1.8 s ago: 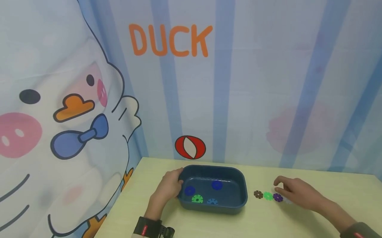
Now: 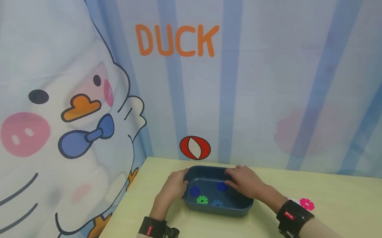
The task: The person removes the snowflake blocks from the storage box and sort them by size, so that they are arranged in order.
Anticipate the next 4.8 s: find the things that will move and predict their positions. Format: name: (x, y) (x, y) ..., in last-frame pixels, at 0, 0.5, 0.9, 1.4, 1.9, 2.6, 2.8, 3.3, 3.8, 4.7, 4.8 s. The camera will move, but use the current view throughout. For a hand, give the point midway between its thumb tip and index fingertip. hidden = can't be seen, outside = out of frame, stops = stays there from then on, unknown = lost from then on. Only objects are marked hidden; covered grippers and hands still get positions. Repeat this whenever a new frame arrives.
dark blue snowflake block: (222, 186) (222, 186) (221, 185) (222, 187) (222, 181) (242, 176) (248, 176) (265, 182) (284, 185) (316, 199) (318, 201)
right hand: (222, 174) (220, 183) (219, 182) (220, 183) (220, 178) (235, 171) (240, 171) (255, 175) (272, 179) (301, 189) (303, 190)

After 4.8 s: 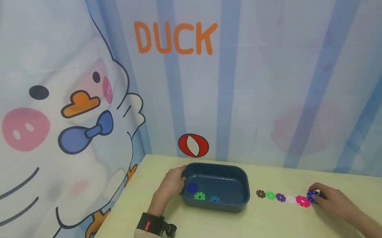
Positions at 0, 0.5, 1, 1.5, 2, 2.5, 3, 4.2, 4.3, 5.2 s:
right hand: (299, 187) (302, 191) (301, 192) (285, 184) (266, 179) (249, 177) (234, 175) (210, 191) stops

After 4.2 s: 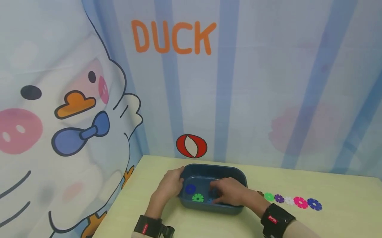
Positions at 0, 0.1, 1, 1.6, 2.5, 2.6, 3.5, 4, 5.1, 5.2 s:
light blue snowflake block: (212, 201) (212, 201) (213, 198) (225, 186) (253, 177) (256, 177) (296, 190) (320, 195) (329, 205) (329, 206)
right hand: (209, 192) (209, 193) (211, 193) (219, 182) (242, 174) (245, 175) (284, 182) (305, 186) (314, 197) (315, 197)

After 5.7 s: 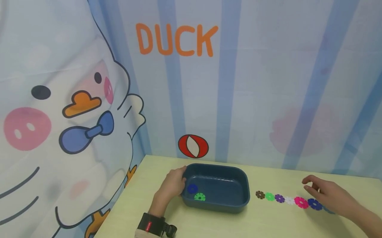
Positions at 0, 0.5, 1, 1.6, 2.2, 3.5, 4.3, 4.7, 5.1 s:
large green snowflake block: (200, 197) (200, 197) (200, 197) (200, 197) (200, 197) (202, 193) (211, 187) (218, 184) (234, 179)
right hand: (293, 181) (268, 177) (246, 175) (222, 177) (207, 182) (199, 190) (204, 182) (211, 180) (227, 174)

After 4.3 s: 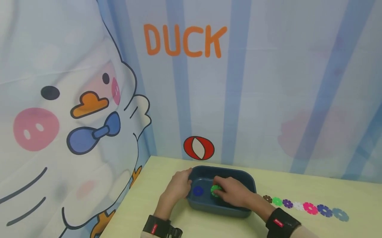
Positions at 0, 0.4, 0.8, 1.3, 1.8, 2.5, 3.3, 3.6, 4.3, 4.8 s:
large green snowflake block: (217, 190) (224, 188) (241, 183) (264, 185) (283, 190) (312, 196) (348, 209) hidden hidden hidden
right hand: (210, 185) (217, 183) (234, 177) (254, 178) (270, 182) (297, 188) (331, 198) unknown

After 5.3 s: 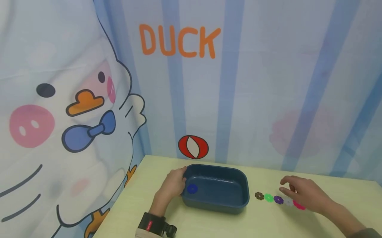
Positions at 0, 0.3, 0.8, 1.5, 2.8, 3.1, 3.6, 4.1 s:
dark blue snowflake block: (192, 188) (192, 188) (192, 188) (192, 188) (192, 188) (191, 188) (193, 187) (201, 180)
right hand: (272, 182) (259, 180) (239, 175) (219, 175) (192, 184) (191, 184) (192, 185) (198, 177)

